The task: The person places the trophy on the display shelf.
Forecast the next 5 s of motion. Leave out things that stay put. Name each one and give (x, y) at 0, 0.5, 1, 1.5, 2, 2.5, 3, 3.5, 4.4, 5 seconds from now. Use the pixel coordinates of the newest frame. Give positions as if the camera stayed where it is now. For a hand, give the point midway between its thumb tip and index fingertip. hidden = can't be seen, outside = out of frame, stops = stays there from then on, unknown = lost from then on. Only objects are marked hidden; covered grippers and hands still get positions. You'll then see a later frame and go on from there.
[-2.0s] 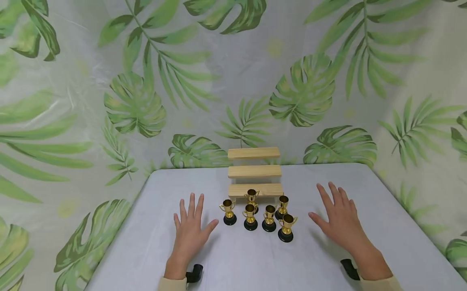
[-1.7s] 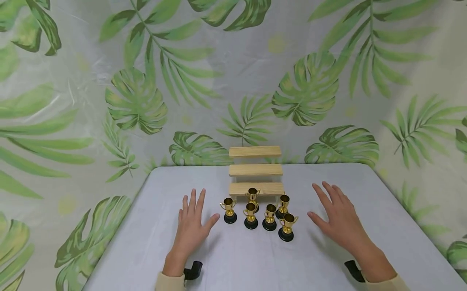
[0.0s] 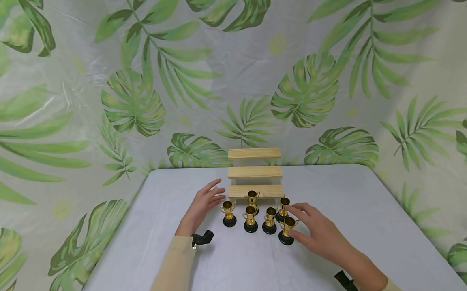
small gold trophy with black base: (287, 230) (287, 230) (288, 231) (288, 231) (288, 231) (290, 231) (290, 229) (288, 226) (282, 212) (273, 196)
left hand: (223, 183) (228, 184) (234, 188) stops
right hand: (289, 219) (287, 220) (288, 223) (288, 223) (287, 224) (290, 223) (291, 222) (289, 219) (284, 207) (277, 192)

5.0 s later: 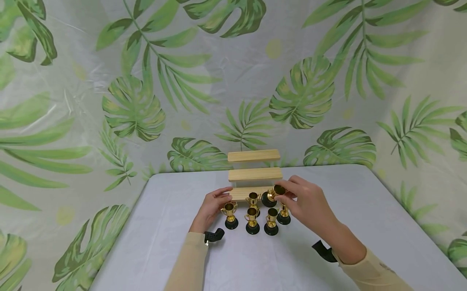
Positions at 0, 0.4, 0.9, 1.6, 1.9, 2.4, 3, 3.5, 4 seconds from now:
small gold trophy with black base: (274, 196) (265, 181) (259, 167) (253, 151) (249, 148) (243, 143) (240, 144) (236, 146) (235, 146)
right hand: (277, 192) (268, 178) (260, 162) (252, 145) (248, 142) (242, 135) (239, 137) (234, 139) (233, 138)

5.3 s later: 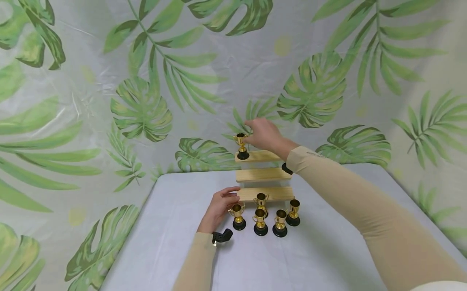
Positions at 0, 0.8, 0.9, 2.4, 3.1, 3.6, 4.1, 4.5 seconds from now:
right hand: (247, 132) (255, 139) (258, 141) (284, 189) (296, 200) (296, 205) stops

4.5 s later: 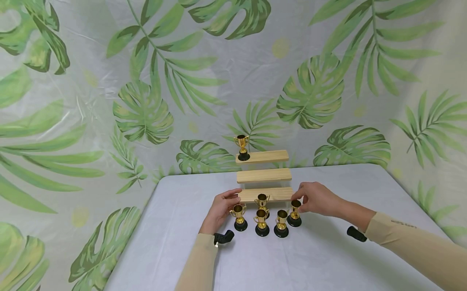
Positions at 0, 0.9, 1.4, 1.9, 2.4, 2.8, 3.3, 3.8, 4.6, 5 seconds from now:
small gold trophy with black base: (295, 213) (294, 212) (297, 207) (297, 202) (293, 195) (288, 189) (281, 179) (274, 170) (270, 158) (268, 156)
right hand: (296, 206) (295, 205) (296, 199) (297, 194) (293, 188) (289, 181) (282, 172) (276, 162) (272, 151) (270, 147)

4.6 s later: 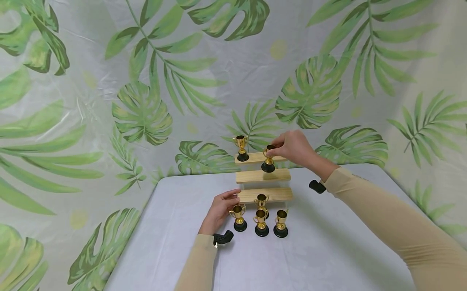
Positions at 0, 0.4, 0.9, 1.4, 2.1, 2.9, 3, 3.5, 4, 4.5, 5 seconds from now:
small gold trophy with black base: (269, 158) (267, 156) (263, 150) (261, 148) stops
right hand: (271, 151) (269, 148) (265, 143) (262, 142) (260, 142) (259, 139) (259, 139) (258, 138) (258, 138) (260, 136) (267, 138)

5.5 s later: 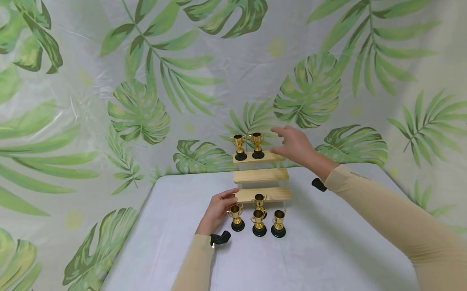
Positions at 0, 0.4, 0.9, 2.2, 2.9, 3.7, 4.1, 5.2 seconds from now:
right hand: (272, 141) (276, 149) (276, 165) (279, 208) (278, 214) (278, 216) (278, 216) (281, 210)

